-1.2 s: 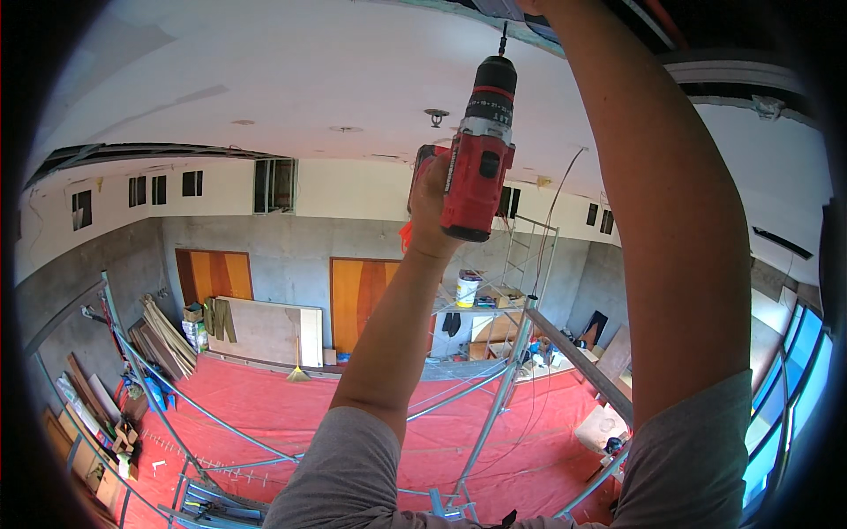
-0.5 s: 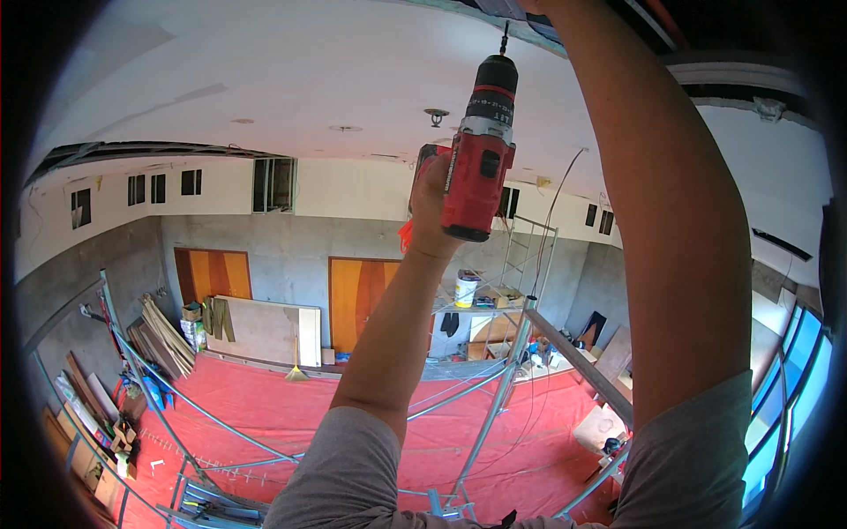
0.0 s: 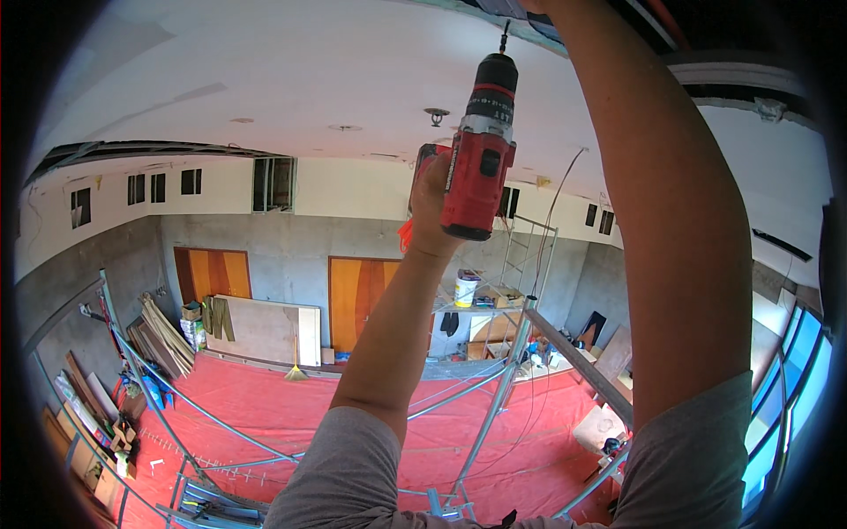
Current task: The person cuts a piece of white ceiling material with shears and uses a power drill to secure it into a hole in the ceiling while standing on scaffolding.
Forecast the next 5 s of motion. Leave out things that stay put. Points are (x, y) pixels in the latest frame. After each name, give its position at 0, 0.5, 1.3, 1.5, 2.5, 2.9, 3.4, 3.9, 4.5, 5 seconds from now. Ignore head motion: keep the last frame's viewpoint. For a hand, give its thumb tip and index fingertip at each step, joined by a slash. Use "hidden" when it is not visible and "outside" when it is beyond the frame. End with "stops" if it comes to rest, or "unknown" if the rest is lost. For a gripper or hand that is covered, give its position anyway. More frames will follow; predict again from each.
left hand: (462, 162)/(465, 155) (490, 181)/(470, 161) (488, 183)/(470, 159) (491, 181)/(470, 161) (492, 181)/(471, 161) (492, 180)/(474, 161) (492, 179)/(473, 161) (482, 177)/(475, 156) (482, 175)/(472, 153) (469, 167)/(461, 148)

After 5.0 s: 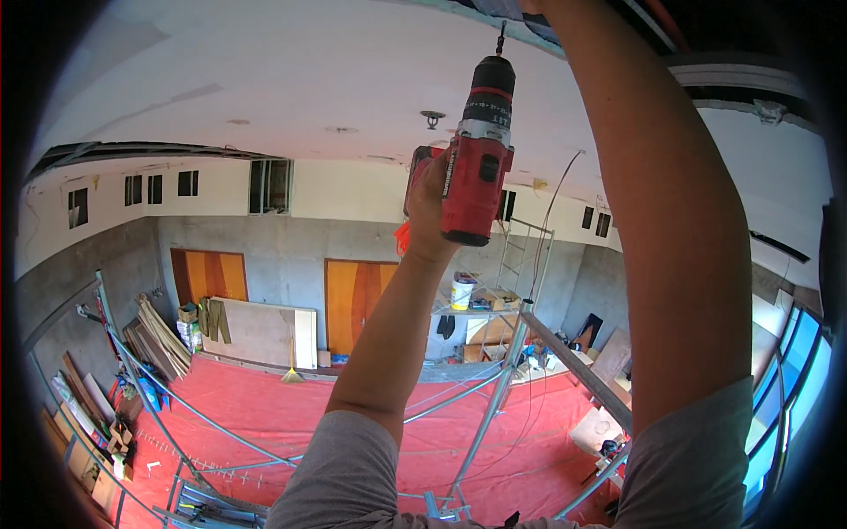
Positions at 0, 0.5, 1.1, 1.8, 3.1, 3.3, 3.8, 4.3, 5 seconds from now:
red and black cordless drill: (479, 155) (478, 153) (478, 152) (484, 145) (464, 143) (457, 142) (446, 138) (443, 140) (454, 142)
left hand: (464, 171)/(457, 151) (467, 170)/(466, 156) (469, 171)/(466, 156) (492, 180)/(478, 155) (483, 174)/(463, 147) (484, 171)/(464, 148) (477, 166)/(455, 147) (465, 170)/(451, 148) (475, 164)/(459, 151)
right hand: outside outside outside outside outside (486, 33)/outside (511, 62)/(533, 8) (507, 56)/(533, 16) (498, 55)/(525, 14)

